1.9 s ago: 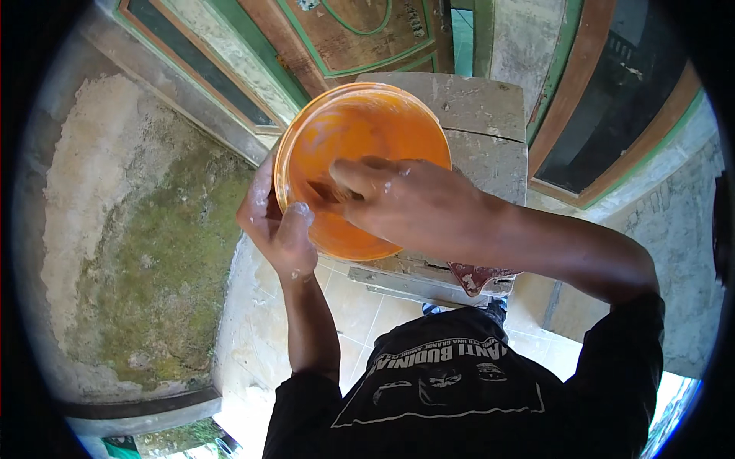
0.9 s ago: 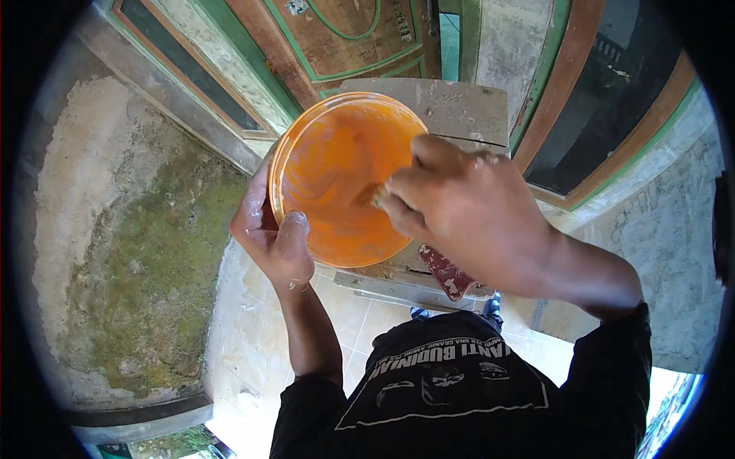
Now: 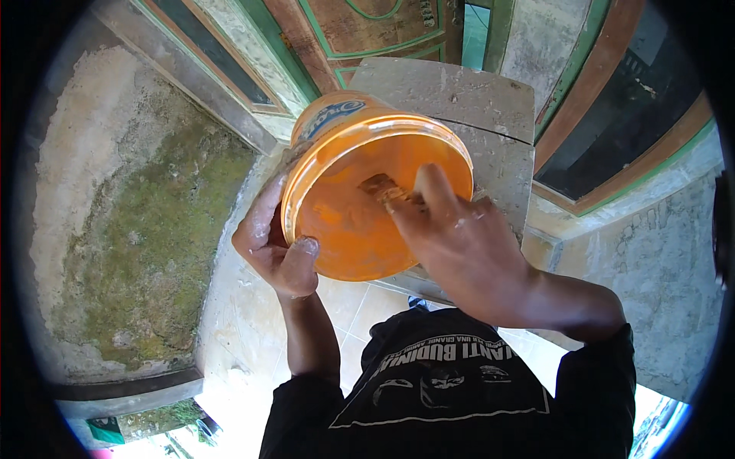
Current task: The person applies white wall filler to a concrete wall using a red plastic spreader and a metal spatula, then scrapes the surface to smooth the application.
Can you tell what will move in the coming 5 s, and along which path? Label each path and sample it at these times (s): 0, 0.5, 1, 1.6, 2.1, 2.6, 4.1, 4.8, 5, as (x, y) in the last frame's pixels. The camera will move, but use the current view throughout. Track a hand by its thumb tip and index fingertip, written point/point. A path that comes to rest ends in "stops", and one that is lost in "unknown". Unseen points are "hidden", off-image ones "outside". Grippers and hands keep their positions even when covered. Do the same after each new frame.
orange plastic bucket: (374, 188) (359, 175) (378, 180) (369, 174) (377, 164) (377, 158) (371, 146) (387, 136) (379, 126)
metal spatula: (390, 194) (394, 149) (386, 196) (374, 144) (385, 179) (381, 176) (385, 175) (402, 139) (423, 123)
left hand: (303, 247)/(282, 171) (289, 218)/(272, 150) (314, 226)/(288, 154) (295, 211)/(278, 143) (310, 204)/(288, 137) (314, 193)/(295, 125) (300, 215)/(254, 151) (325, 182)/(293, 132) (317, 162)/(288, 123)
right hand: (429, 231)/(414, 205) (445, 203)/(422, 170) (444, 234)/(425, 203) (433, 203)/(403, 158) (426, 208)/(404, 179) (417, 196)/(406, 175) (441, 218)/(425, 188) (448, 172)/(428, 143) (491, 135)/(482, 114)

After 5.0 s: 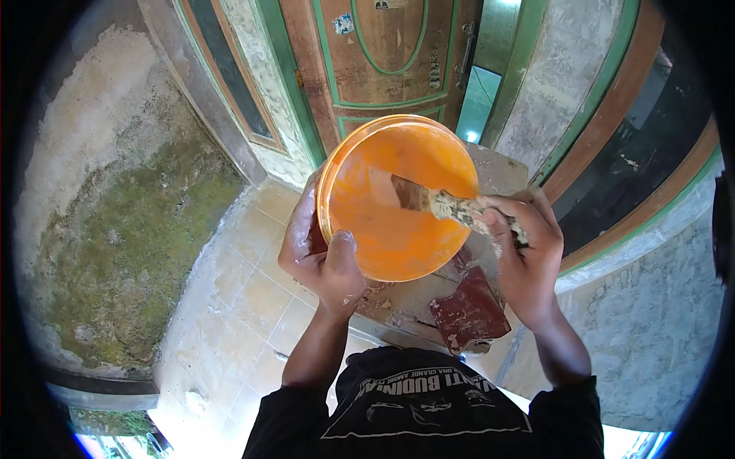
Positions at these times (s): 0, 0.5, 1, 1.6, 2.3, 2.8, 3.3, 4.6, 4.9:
orange plastic bucket: (397, 197) (399, 195) (383, 189) (353, 187) (346, 210) stops
metal spatula: (439, 203) (451, 219) (463, 210) (441, 207) (504, 237) (530, 257) (564, 256) (589, 296) (597, 253)
red plastic spreader: (469, 312) (469, 312) (469, 312) (469, 312) (469, 312) (469, 312) (494, 338) (590, 299) (600, 305)
left hand: (342, 223)/(318, 180) (345, 222)/(320, 171) (328, 211)/(313, 161) (280, 199)/(296, 165) (395, 320)/(358, 291) (449, 365)/(447, 312) (465, 372)/(458, 354) (569, 309)/(571, 302) (587, 313)/(580, 302)
right hand: (493, 220)/(490, 203) (513, 256)/(486, 252) (476, 285)/(483, 256) (480, 258)/(497, 236) (519, 276)/(530, 257) (549, 287)/(552, 268) (576, 285)/(552, 273) (590, 292)/(578, 279) (595, 282)/(577, 280)

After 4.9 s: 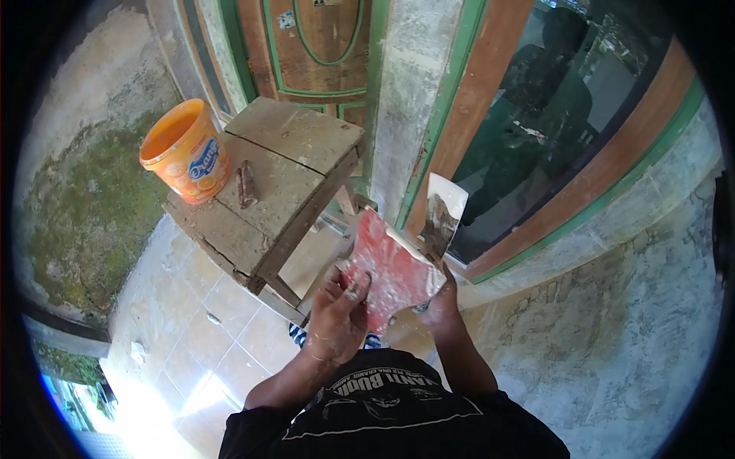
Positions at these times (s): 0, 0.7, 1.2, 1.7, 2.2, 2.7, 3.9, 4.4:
metal spatula: (440, 224) (429, 270) (430, 236) (380, 220) (373, 223) (370, 239) (388, 272) (406, 261)
red plastic spreader: (387, 272) (390, 271) (301, 210) (270, 221) (318, 250) (336, 276) (297, 262) (336, 299)
left hand: (359, 274)/(363, 262) (365, 272)/(368, 258) (282, 236)/(265, 216) (269, 255)/(235, 240) (302, 267)/(285, 243) (311, 280)/(312, 251) (283, 294)/(259, 279) (310, 310)/(297, 280)
right hand: (434, 259)/(408, 252) (436, 260)/(421, 279) (449, 268)/(439, 260) (409, 265)/(417, 249) (397, 264)/(406, 251) (396, 249)/(403, 233) (419, 289)/(417, 295) (415, 288)/(417, 278)

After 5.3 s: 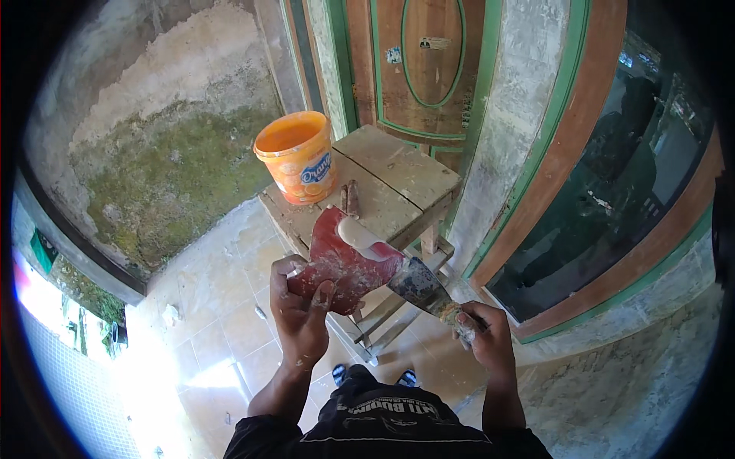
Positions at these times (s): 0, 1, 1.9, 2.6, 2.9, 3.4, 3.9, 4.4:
metal spatula: (432, 296) (342, 261) (342, 283) (298, 301) (306, 314) (326, 346) (334, 335) (371, 338)
red plastic spreader: (346, 263) (296, 280) (261, 247) (252, 319) (234, 309) (231, 288) (274, 340) (286, 329)
left hand: (328, 286)/(308, 267) (277, 274)/(285, 253) (252, 265)/(244, 247) (236, 315)/(239, 292) (220, 308)/(225, 287) (218, 301)/(213, 281) (262, 342)/(259, 319) (268, 324)/(275, 298)
right hand: (457, 316)/(452, 317) (375, 281)/(374, 264) (358, 316)/(367, 315) (320, 332)/(316, 312) (344, 346)/(325, 326) (338, 378)/(340, 372) (343, 368)/(343, 364) (403, 367)/(397, 347)

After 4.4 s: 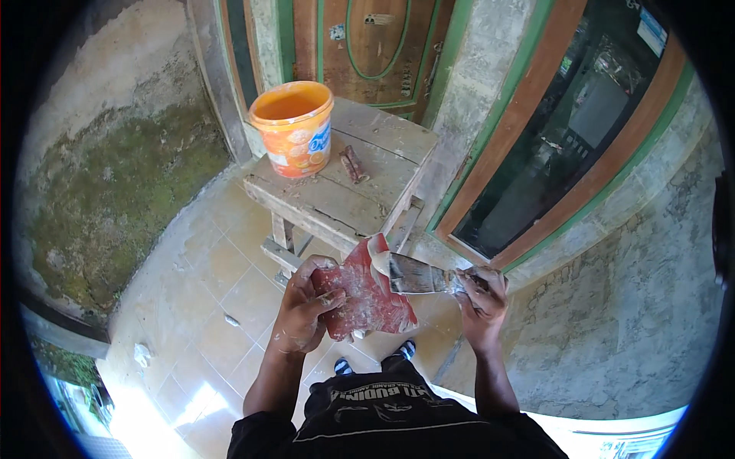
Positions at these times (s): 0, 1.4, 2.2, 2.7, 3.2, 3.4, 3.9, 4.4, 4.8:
metal spatula: (427, 279) (519, 281) (537, 288) (542, 289) (555, 290) (566, 289) (589, 272) (587, 265) (578, 276)
red plastic spreader: (363, 294) (480, 258) (511, 288) (523, 257) (559, 252) (561, 268) (581, 262) (580, 243) (577, 244)
left hand: (342, 295)/(336, 268) (467, 253)/(465, 230) (500, 280)/(500, 259) (515, 251)/(513, 233) (550, 253)/(550, 241) (555, 264)/(562, 255) (575, 252)/(574, 247) (576, 232)/(577, 228) (575, 233)/(576, 227)
right hand: (460, 296)/(460, 275) (534, 305)/(544, 292) (537, 308)/(533, 306) (549, 313)/(560, 300) (562, 307)/(552, 312) (571, 303)/(560, 307) (572, 278)/(574, 276) (576, 268)/(573, 267) (577, 285)/(568, 281)

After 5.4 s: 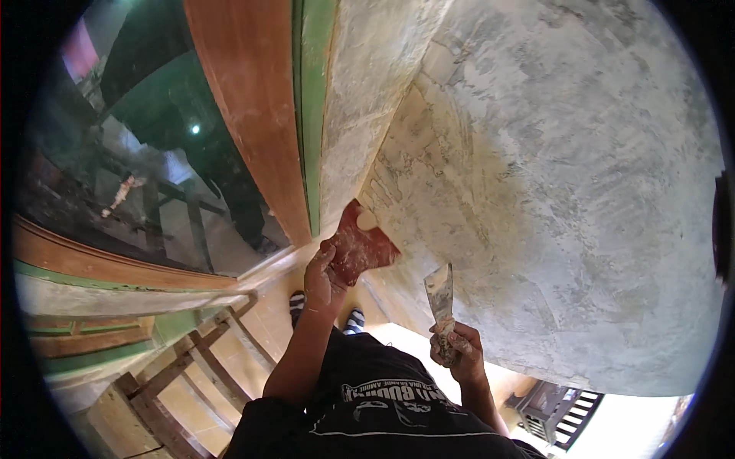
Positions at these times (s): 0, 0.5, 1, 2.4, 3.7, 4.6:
metal spatula: (442, 308) (410, 300) (438, 306) (419, 334) (427, 338) (389, 315)
red plastic spreader: (361, 244) (335, 294) (357, 268) (365, 207) (377, 254) (348, 289)
left hand: (328, 245)/(335, 237) (311, 290)/(317, 286) (328, 260)/(335, 256) (375, 230)/(369, 217) (388, 266)/(382, 252) (322, 297)/(328, 296)
right hand: (453, 334)/(432, 332) (422, 322)/(407, 324) (445, 329)/(429, 328) (420, 344)/(418, 354) (429, 351)/(416, 352) (402, 327)/(394, 332)

